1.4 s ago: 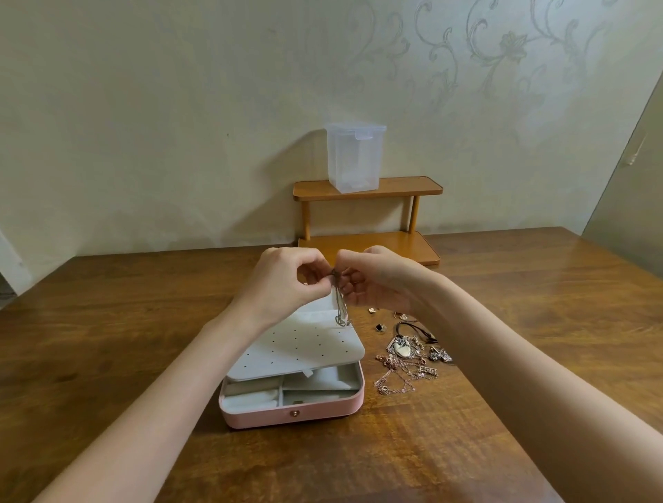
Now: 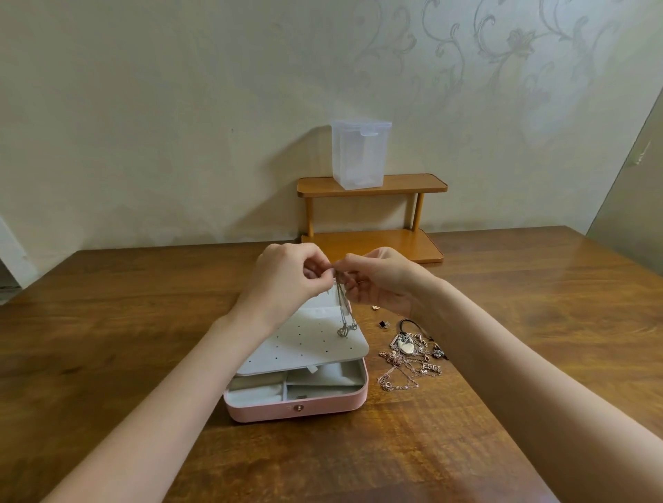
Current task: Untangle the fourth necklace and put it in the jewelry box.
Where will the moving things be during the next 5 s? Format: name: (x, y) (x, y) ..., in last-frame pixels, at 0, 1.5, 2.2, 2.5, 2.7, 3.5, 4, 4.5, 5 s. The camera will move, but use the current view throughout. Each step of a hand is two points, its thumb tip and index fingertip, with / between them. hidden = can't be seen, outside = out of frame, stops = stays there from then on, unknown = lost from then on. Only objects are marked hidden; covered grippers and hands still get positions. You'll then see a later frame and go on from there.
thin silver pendant necklace: (342, 304) (338, 300) (331, 283) (332, 295) (335, 287) (340, 266) (324, 254) (336, 266) (330, 288)
left hand: (332, 272)/(332, 273) (332, 267)/(334, 270) (320, 264)/(320, 267) (326, 274)/(323, 267) (328, 269)/(329, 261) (333, 270)/(335, 265) (303, 231)/(308, 238) (306, 236)/(310, 227) (354, 260)/(354, 265)
right hand: (329, 270)/(332, 277) (334, 270)/(346, 265) (345, 272)/(342, 272) (337, 265)/(336, 273) (334, 260)/(334, 270) (349, 250)/(352, 255) (327, 271)/(327, 271) (355, 245)/(354, 244) (338, 230)/(329, 244)

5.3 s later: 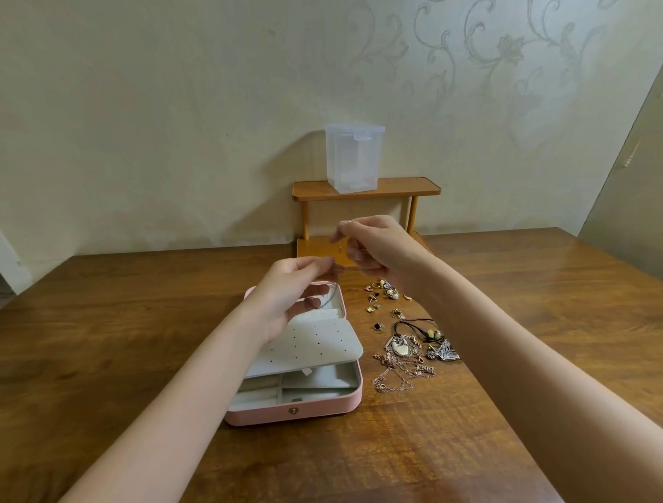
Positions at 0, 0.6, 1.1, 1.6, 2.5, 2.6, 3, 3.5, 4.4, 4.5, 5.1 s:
thin silver pendant necklace: (333, 285) (328, 272) (325, 292) (332, 283) (326, 299) (324, 296) (324, 295) (335, 307) (329, 299) (330, 300) (325, 304)
left hand: (335, 258)/(343, 269) (323, 267)/(334, 268) (323, 260)/(333, 265) (298, 254)/(303, 255) (320, 266)/(321, 267) (317, 262)/(318, 263) (317, 262)/(318, 261) (331, 285)/(329, 280) (324, 260)/(325, 258) (325, 261)/(328, 259) (327, 263)/(320, 264)
right hand: (339, 225)/(327, 243) (358, 256)/(343, 261) (331, 259)/(327, 264) (333, 258)/(331, 267) (327, 266)/(319, 274) (325, 267)/(321, 275) (323, 263)/(319, 272) (326, 279)/(334, 286) (324, 260)/(328, 266) (326, 261)/(329, 268) (317, 277)/(324, 277)

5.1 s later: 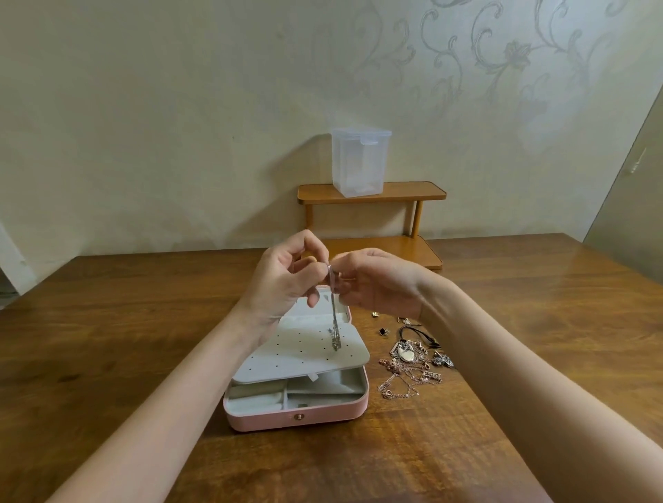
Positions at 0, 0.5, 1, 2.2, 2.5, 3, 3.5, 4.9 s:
thin silver pendant necklace: (334, 309) (329, 305) (330, 310) (333, 301) (342, 291) (342, 301) (328, 292) (330, 293)
left hand: (337, 268)/(329, 269) (324, 266)/(326, 269) (330, 276)/(332, 280) (327, 262)/(331, 263) (338, 252)/(341, 250) (334, 264)/(340, 266) (324, 250)/(328, 255) (324, 252)/(313, 241)
right hand: (325, 282)/(332, 282) (324, 266)/(324, 267) (329, 288)/(332, 280) (332, 264)/(336, 267) (335, 255)/(338, 261) (333, 271)/(343, 273) (338, 255)/(336, 260) (329, 252)/(325, 250)

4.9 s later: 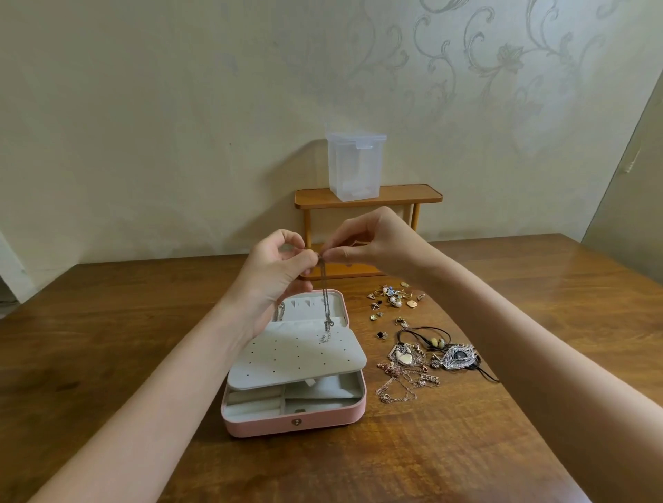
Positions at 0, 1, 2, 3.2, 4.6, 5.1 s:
thin silver pendant necklace: (325, 298) (330, 309) (325, 314) (327, 317) (329, 310) (332, 318)
left hand: (319, 257)/(308, 246) (325, 280)/(321, 260) (319, 282)/(327, 288) (326, 279)/(327, 295) (320, 269)/(327, 276) (334, 286)/(331, 294)
right hand: (323, 257)/(320, 255) (329, 276)/(331, 280) (320, 285)/(324, 274) (324, 280)/(334, 255) (327, 271)/(325, 275) (327, 281)/(329, 289)

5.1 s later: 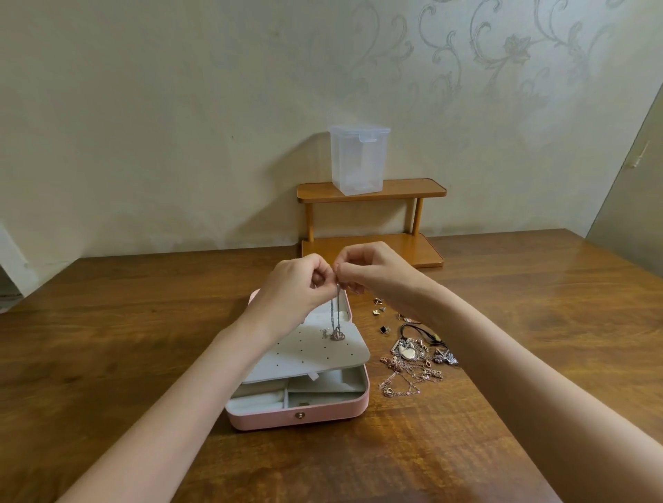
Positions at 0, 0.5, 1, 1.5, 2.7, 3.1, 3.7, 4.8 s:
thin silver pendant necklace: (336, 312) (331, 304) (335, 306) (331, 304) (329, 306) (334, 307) (334, 299) (333, 294)
left hand: (337, 280)/(334, 288) (325, 263)/(331, 267) (335, 273)/(337, 278) (333, 265)/(335, 271) (332, 270)/(333, 275) (338, 270)/(338, 287) (344, 269)/(335, 267) (325, 262)/(339, 260)
right hand: (330, 275)/(332, 283) (326, 268)/(328, 273) (335, 273)/(334, 278) (328, 274)/(329, 276) (329, 279)/(330, 287) (338, 272)/(344, 275) (348, 259)/(354, 263) (337, 269)/(336, 272)

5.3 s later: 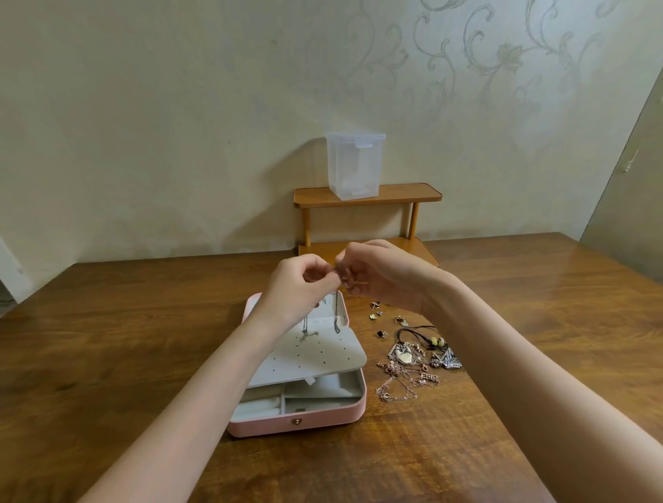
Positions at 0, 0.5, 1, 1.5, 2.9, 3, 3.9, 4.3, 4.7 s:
thin silver pendant necklace: (334, 304) (329, 301) (324, 303) (314, 297) (324, 283) (327, 296) (327, 268) (328, 290) (334, 262)
left hand: (341, 271)/(343, 279) (332, 266)/(335, 263) (331, 273)/(329, 262) (313, 262)/(304, 252) (316, 280)/(320, 276) (315, 278)/(319, 276) (296, 257)/(304, 259) (343, 262)/(343, 269) (309, 267)/(315, 263)
right hand: (337, 265)/(337, 270) (333, 271)/(331, 286) (335, 261)/(341, 267) (323, 278)/(327, 287) (348, 260)/(340, 270) (337, 264)/(335, 287) (355, 254)/(358, 252) (327, 244)/(331, 240) (358, 242)/(359, 240)

